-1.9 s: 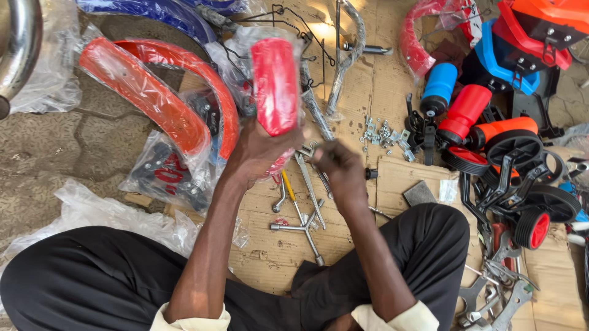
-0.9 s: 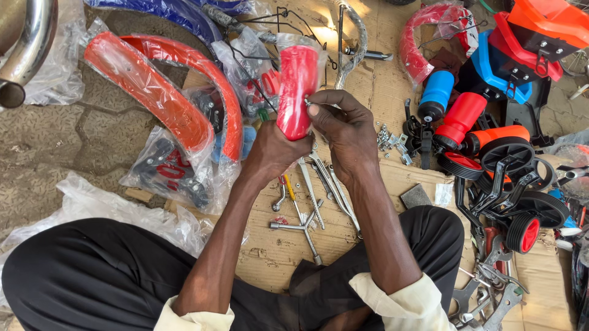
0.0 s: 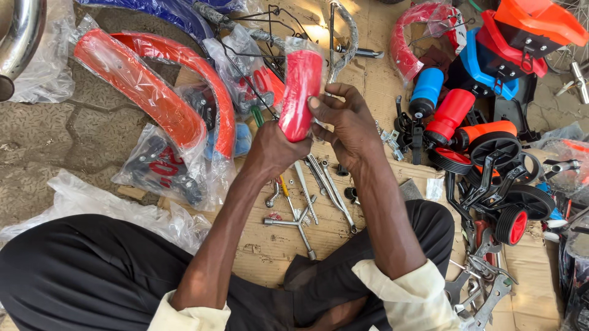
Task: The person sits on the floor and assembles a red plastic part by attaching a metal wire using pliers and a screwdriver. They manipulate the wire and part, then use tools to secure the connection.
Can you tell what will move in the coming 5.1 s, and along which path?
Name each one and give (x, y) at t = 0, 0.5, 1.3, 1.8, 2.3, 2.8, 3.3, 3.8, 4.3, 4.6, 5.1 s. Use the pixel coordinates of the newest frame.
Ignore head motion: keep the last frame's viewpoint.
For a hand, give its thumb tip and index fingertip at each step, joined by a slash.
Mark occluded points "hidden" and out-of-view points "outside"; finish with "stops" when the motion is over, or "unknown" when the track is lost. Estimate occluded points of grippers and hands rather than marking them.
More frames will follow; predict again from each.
red plastic-wrapped mudguard: (300, 95) (296, 91) (306, 96) (310, 95) (286, 171) (282, 184) (275, 188) (276, 191) (276, 191) (280, 190) (280, 181)
black bent wire stay: (248, 79) (248, 79) (248, 79) (248, 79) (248, 79) (248, 79) (248, 79) (248, 79) (248, 79) (248, 79) (338, 110)
left hand: (308, 139)/(300, 139) (306, 133)/(298, 136) (308, 142)/(299, 139) (305, 132)/(301, 82) (297, 126)/(299, 114) (293, 144)/(296, 137) (294, 152)/(294, 152) (292, 156)/(288, 158) (292, 157)/(290, 158) (291, 159)/(288, 160) (290, 154)/(293, 153)
right hand: (314, 101)/(328, 88) (318, 104)/(317, 97) (317, 99)/(329, 95) (310, 94)/(312, 89) (312, 114)/(316, 88) (304, 141)/(299, 130) (302, 155)/(299, 147) (300, 153)/(300, 146) (303, 149)/(295, 142) (278, 115)/(282, 114) (338, 92)/(335, 91)

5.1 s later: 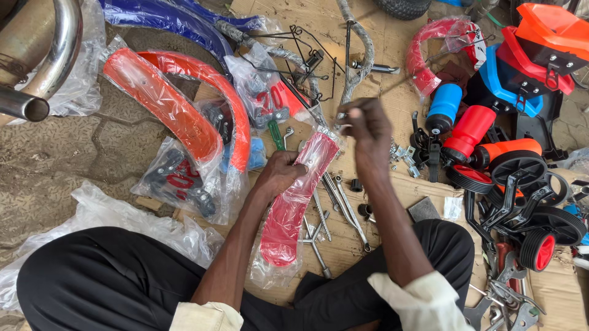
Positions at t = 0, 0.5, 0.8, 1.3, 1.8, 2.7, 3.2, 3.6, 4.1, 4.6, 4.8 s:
red plastic-wrapped mudguard: (294, 196) (294, 193) (294, 192) (294, 194) (292, 187) (277, 187) (275, 190) stops
black bent wire stay: (332, 128) (443, 167) (380, 163) (330, 162) (321, 164) (305, 166) (301, 166) stops
small silver screw: hidden (313, 159) (311, 159) (311, 157) (305, 155) (294, 153) (293, 153) (293, 153) (292, 153) hidden hidden
left hand: (304, 169)/(307, 169) (305, 169)/(309, 163) (304, 169)/(309, 162) (305, 169)/(305, 169) (301, 156)/(296, 166) (287, 154)/(282, 163) (284, 154)/(284, 158) (285, 154)/(286, 155) (286, 155)/(281, 160) (286, 157)/(287, 157) (286, 156)/(287, 158)
right hand: (353, 111)/(349, 111) (464, 103)/(465, 100) (475, 104)/(463, 106) (407, 112)/(390, 126) (386, 145)/(373, 157) (333, 166)/(333, 160) (299, 159)/(294, 149) stops

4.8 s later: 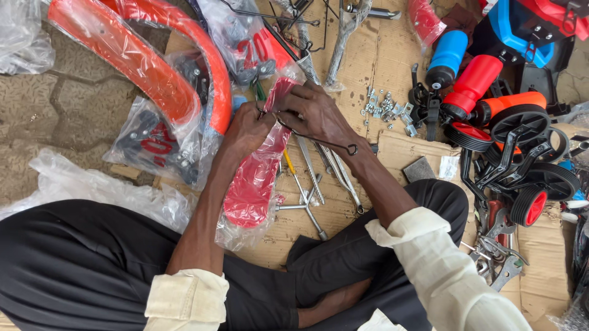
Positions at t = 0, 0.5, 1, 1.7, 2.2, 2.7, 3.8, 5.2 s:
red plastic-wrapped mudguard: (262, 154) (261, 152) (268, 145) (275, 145) (275, 152) stops
black bent wire stay: (287, 127) (288, 125) (288, 119) (293, 115) (296, 123) stops
small silver wrench: hidden hidden hidden hidden (309, 100) (310, 107) (296, 110) (302, 121)
small silver screw: hidden hidden (278, 106) (281, 102) (287, 104) (292, 107) hidden hidden
left hand: (272, 114)/(274, 116) (272, 114)/(273, 118) (271, 108)/(270, 115) (273, 109)/(271, 110) (282, 115)/(283, 112) stops
right hand: (282, 116)/(282, 108) (285, 116)/(281, 107) (314, 107)/(320, 88) (331, 163)/(330, 163) (323, 95)/(322, 90) (320, 104)/(327, 108) (299, 110)/(293, 103) (301, 135)/(303, 125)

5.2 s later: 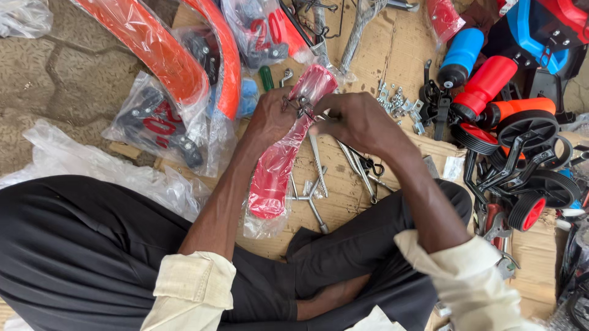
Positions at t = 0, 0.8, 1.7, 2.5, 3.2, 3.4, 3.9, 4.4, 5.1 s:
red plastic-wrapped mudguard: (284, 145) (283, 147) (284, 146) (289, 148) (283, 151) (284, 148) (287, 144) (295, 146) (295, 139)
black bent wire stay: (309, 115) (308, 117) (308, 116) (313, 119) (307, 120) (309, 114) (310, 113) (318, 118) (317, 105)
small silver wrench: (319, 114) (321, 100) (321, 100) (319, 99) (318, 97) (318, 97) (317, 95) (318, 107) (327, 119)
right hand: (317, 128)/(319, 118) (332, 92)/(330, 88) (340, 89)/(339, 91) (331, 91)/(333, 92) (299, 91)/(296, 83) (328, 76)/(320, 68) (333, 76)/(333, 78) (331, 107)/(334, 111) (342, 119)/(343, 122)

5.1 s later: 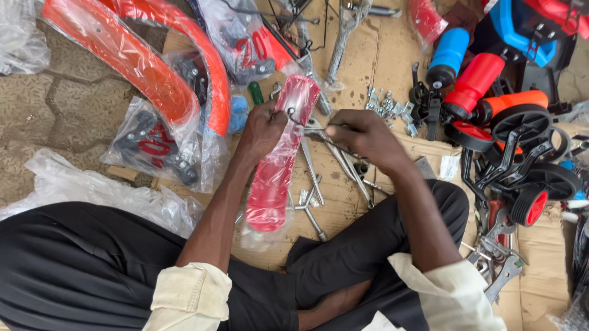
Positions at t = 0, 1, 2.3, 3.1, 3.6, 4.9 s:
red plastic-wrapped mudguard: (280, 154) (297, 151) outside outside outside outside
orange plastic-wrapped mudguard: (198, 36) (198, 36) (198, 36) (198, 36) (198, 36) (343, 104)
black bent wire stay: (297, 121) (330, 126) outside outside outside outside
small silver wrench: (318, 131) hidden (328, 167) stops
left hand: (280, 116)/(283, 115) (303, 137)/(306, 143) (288, 87)/(290, 91) (283, 79)/(288, 88) (191, 58)/(211, 66) (306, 158)/(288, 143)
right hand: (330, 130)/(331, 133) (329, 135)/(327, 115) outside outside (235, 116)/(249, 83) (377, 90)/(328, 62)

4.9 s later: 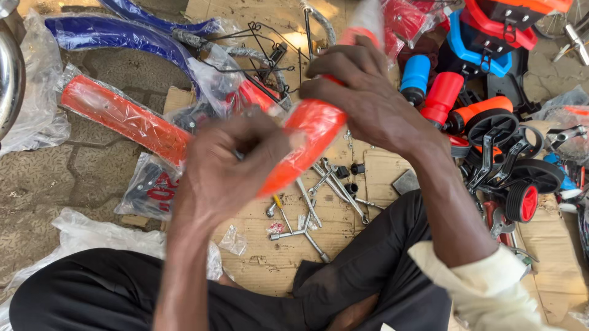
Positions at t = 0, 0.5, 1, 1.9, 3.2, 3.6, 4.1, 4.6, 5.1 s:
orange plastic-wrapped mudguard: (318, 120) (285, 93) (253, 91) (226, 92) (259, 97) (256, 96) (250, 96) (251, 96) (284, 103)
left hand: (299, 161)/(285, 154) (297, 164)/(285, 158) (262, 198)/(261, 150) (285, 122)/(281, 110) (302, 139)/(295, 127) (297, 139)/(294, 128) (293, 140)/(289, 126) (290, 138)/(287, 128) (307, 167)/(305, 154)
right hand: (345, 108)/(304, 95) (281, 103)/(306, 72) (239, 148)/(282, 102) (368, 144)/(365, 136) (309, 137)/(307, 128) (308, 136)/(301, 129) (302, 140)/(294, 132) (298, 196)/(296, 191) (328, 129)/(330, 129)

